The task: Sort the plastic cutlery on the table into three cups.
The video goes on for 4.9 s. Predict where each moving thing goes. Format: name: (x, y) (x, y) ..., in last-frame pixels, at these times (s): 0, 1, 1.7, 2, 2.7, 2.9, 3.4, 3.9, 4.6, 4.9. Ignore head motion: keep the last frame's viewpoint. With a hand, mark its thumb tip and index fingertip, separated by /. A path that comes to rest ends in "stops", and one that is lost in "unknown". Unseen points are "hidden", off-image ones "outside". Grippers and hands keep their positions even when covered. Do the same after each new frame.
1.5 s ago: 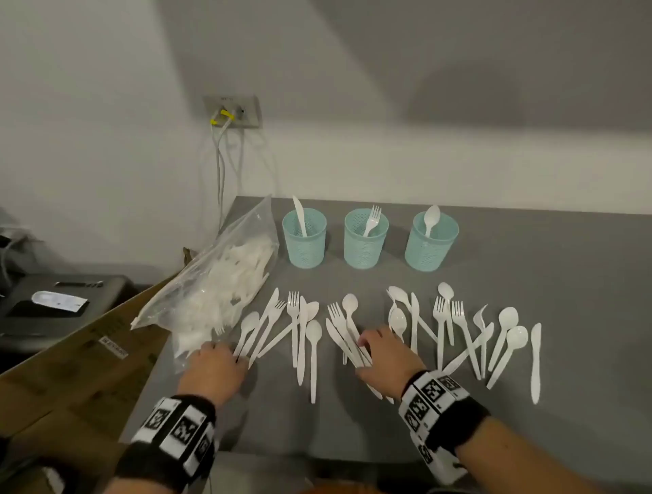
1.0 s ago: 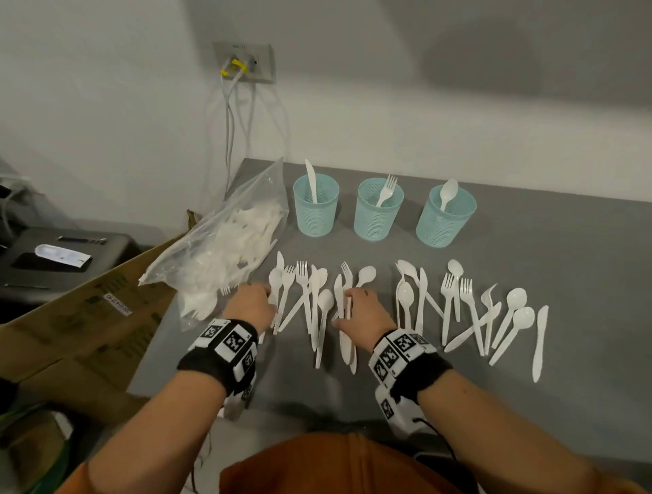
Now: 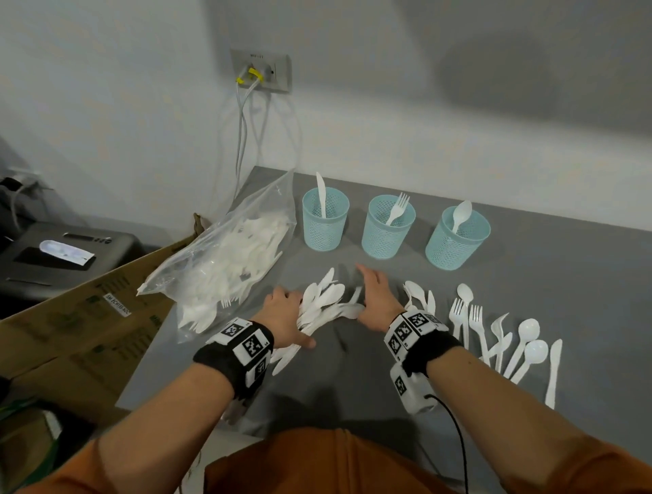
bunch of white plastic cutlery: (319, 309) (339, 300) (332, 238) (341, 234) (329, 242) (330, 250) (331, 251) (315, 216) (286, 186) (298, 188)
white plastic knife: hidden hidden hidden hidden (375, 210) (373, 219) (368, 216) (366, 119) (348, 164) (339, 195)
left hand: (316, 344)/(301, 297) (336, 311)/(328, 298) (345, 249)/(342, 249) (354, 248)/(350, 253) (322, 253)/(326, 227) (321, 259)/(328, 235) (339, 263)/(333, 247) (317, 236)/(316, 223) (300, 191)/(303, 199) (308, 190)/(319, 200)
right hand: (351, 313)/(359, 267) (346, 310)/(354, 304) (371, 204)/(367, 190) (378, 194)/(376, 206) (345, 216)/(333, 205) (351, 235)/(328, 225) (342, 225)/(337, 227) (400, 104)/(393, 91) (355, 111)/(337, 116) (347, 160)/(344, 159)

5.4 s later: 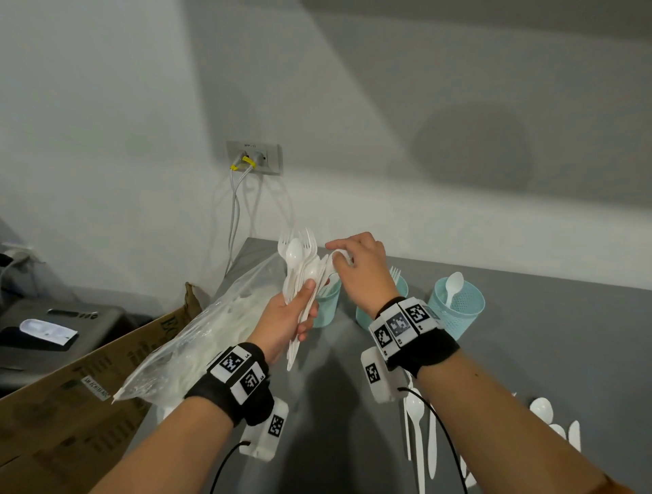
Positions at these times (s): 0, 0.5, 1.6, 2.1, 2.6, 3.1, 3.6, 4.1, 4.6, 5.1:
bunch of white plastic cutlery: (303, 275) (305, 276) (296, 268) (312, 273) (331, 276) (343, 284) (341, 275) (341, 276) (345, 270) (343, 277)
bunch of white plastic forks: hidden hidden hidden hidden (371, 243) (395, 220) (393, 240) (438, 205) (419, 264) (386, 288)
left hand: (312, 278)/(324, 290) (313, 276)/(324, 293) (305, 276)/(320, 283) (330, 284)/(329, 290) (334, 283)/(351, 303) (346, 295)/(356, 307) (328, 292)/(338, 268) (331, 295)/(337, 276) (339, 283)/(357, 286) (332, 297)/(342, 273)
right hand: (336, 251)/(324, 244) (325, 258)/(329, 257) (342, 240)/(333, 240) (333, 246)/(336, 247) (352, 237)/(361, 225) (415, 206)/(414, 208) (373, 220)/(374, 241) (426, 194)/(426, 201) (417, 228)/(413, 244) (392, 255)/(389, 257)

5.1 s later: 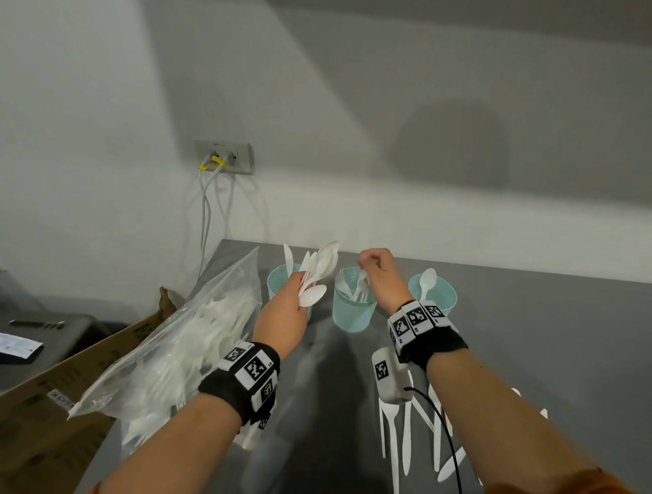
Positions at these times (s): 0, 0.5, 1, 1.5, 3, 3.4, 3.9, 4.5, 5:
bunch of white plastic cutlery: (315, 277) (315, 288) (307, 277) (288, 266) (477, 249) (430, 289) (424, 288) stops
bunch of white plastic cutlery: (411, 428) (411, 428) (411, 428) (411, 428) (411, 428) (411, 428) (411, 428) (385, 394) (392, 378)
bunch of white plastic knives: hidden (311, 267) (331, 220) (305, 275) stops
left hand: (303, 297)/(313, 273) (310, 299)/(314, 277) (299, 294)/(306, 286) (294, 305)/(298, 277) (410, 341)/(393, 339) (415, 410)/(374, 379) (402, 435)/(375, 394) (407, 388)/(376, 381) (388, 418)/(388, 363)
right hand: (364, 253)/(361, 255) (325, 267)/(319, 270) (365, 187)/(361, 190) (320, 248)/(312, 249) (457, 242)/(457, 260) (426, 287)/(434, 281) (464, 391)/(465, 394) (431, 398)/(420, 394) (422, 382)/(416, 353)

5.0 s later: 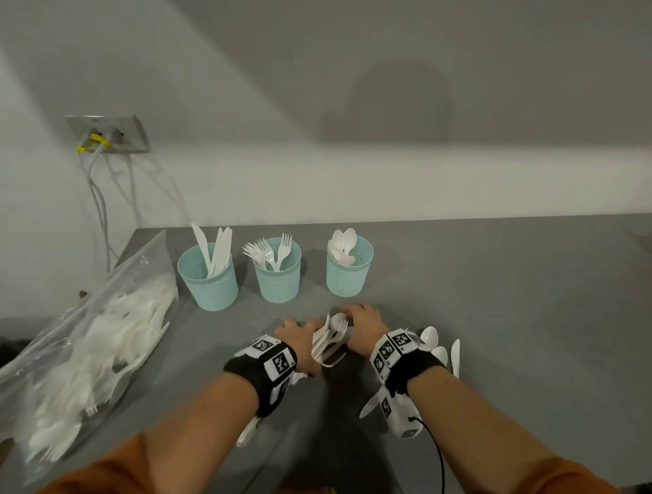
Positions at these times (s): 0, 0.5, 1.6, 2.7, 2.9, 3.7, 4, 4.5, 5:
bunch of white plastic cutlery: (326, 339) (324, 340) (222, 298) (176, 261) (184, 258) (235, 244) (227, 239) (227, 235) (227, 242)
bunch of white plastic forks: hidden hidden hidden hidden (199, 250) (249, 260) (250, 254) (280, 234) (270, 257)
left hand: (317, 375)/(317, 326) (307, 348)/(306, 332) (242, 302)/(238, 289) (189, 269)/(176, 254) (200, 270)/(181, 251) (241, 250)/(241, 255) (236, 239)/(243, 247) (234, 241)/(241, 240) (232, 253)/(235, 244)
right hand: (347, 337)/(342, 311) (337, 343)/(331, 335) (226, 277)/(224, 277) (170, 247)/(190, 249) (195, 251)/(201, 252) (257, 237)/(248, 252) (258, 223)/(244, 227) (286, 204)/(280, 206) (283, 241)/(272, 226)

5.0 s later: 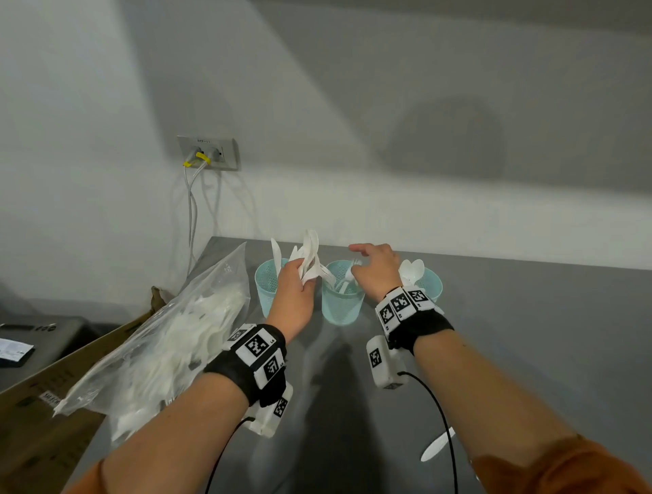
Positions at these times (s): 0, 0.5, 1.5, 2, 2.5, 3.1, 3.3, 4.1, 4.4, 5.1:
bunch of white plastic cutlery: (309, 261) (316, 259) (345, 267) (396, 260) (445, 260) (427, 281) stops
bunch of white plastic cutlery: (506, 418) (506, 418) (506, 418) (506, 418) (506, 418) (506, 418) (506, 418) (477, 397) (458, 396) (424, 401)
left hand: (311, 272)/(313, 263) (321, 283)/(323, 261) (349, 266)/(348, 250) (404, 250)/(397, 238) (418, 314)/(421, 311) (458, 413)/(446, 393) (468, 444)/(459, 401) (440, 422)/(422, 373) (405, 408)/(404, 372) (383, 395)/(382, 370)
right hand: (358, 266)/(347, 249) (341, 243)/(342, 232) (368, 271)/(360, 243) (391, 288)/(389, 291) (434, 270)/(429, 269) (486, 345)/(484, 356) (514, 407)/(515, 410) (465, 379)/(474, 354) (436, 383)/(429, 365) (416, 385)/(415, 385)

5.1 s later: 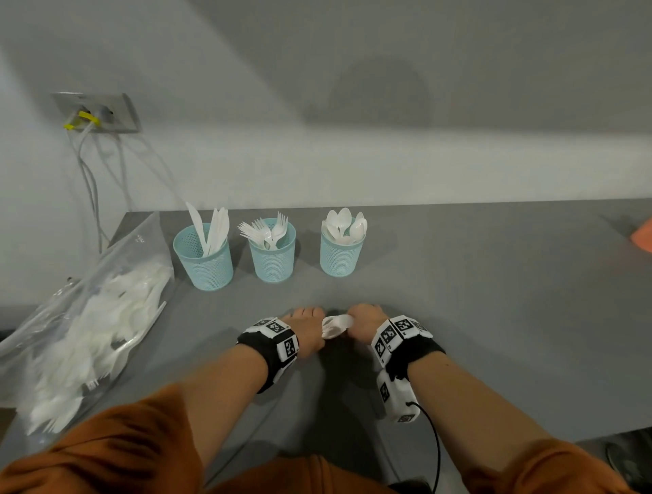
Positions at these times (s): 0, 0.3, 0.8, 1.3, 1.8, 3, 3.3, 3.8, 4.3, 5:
bunch of white plastic cutlery: (334, 326) (302, 295) (222, 262) (164, 230) (83, 222) (115, 204) (145, 194) (218, 189) (295, 186) (368, 172)
pair of white plastic knives: hidden (330, 292) (289, 259) (262, 223) (226, 190) hidden hidden (219, 230) stops
white plastic fork: hidden hidden hidden hidden (157, 224) (206, 217) (258, 186) (275, 224) hidden hidden
left hand: (319, 339)/(317, 317) (305, 308)/(303, 299) (264, 260)/(272, 267) (234, 246)/(245, 250) (161, 232)/(185, 236) (195, 221)/(199, 226) (218, 213)/(222, 224) (255, 229)/(264, 219) (317, 234)/(325, 231) (342, 242)/(336, 236)
right hand: (348, 324)/(349, 325) (323, 296)/(332, 289) (296, 232)/(284, 239) (230, 224)/(244, 220) (224, 158)/(223, 159) (208, 198)/(205, 185) (270, 151)/(266, 148) (285, 207)/(275, 207) (301, 209)/(298, 224) (364, 196)/(358, 201)

